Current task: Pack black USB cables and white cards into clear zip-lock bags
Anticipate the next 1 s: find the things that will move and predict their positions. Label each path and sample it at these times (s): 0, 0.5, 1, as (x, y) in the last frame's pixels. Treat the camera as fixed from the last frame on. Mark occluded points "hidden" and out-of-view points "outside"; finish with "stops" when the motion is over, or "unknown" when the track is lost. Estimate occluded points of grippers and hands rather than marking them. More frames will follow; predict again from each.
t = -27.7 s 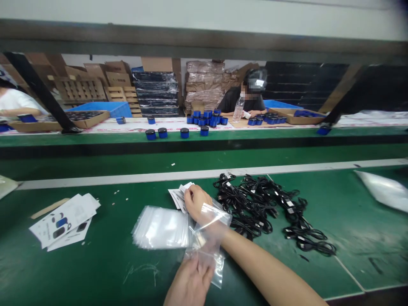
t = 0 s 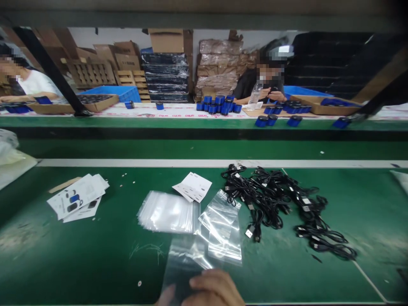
clear zip-lock bag: hidden (188, 294) (185, 285)

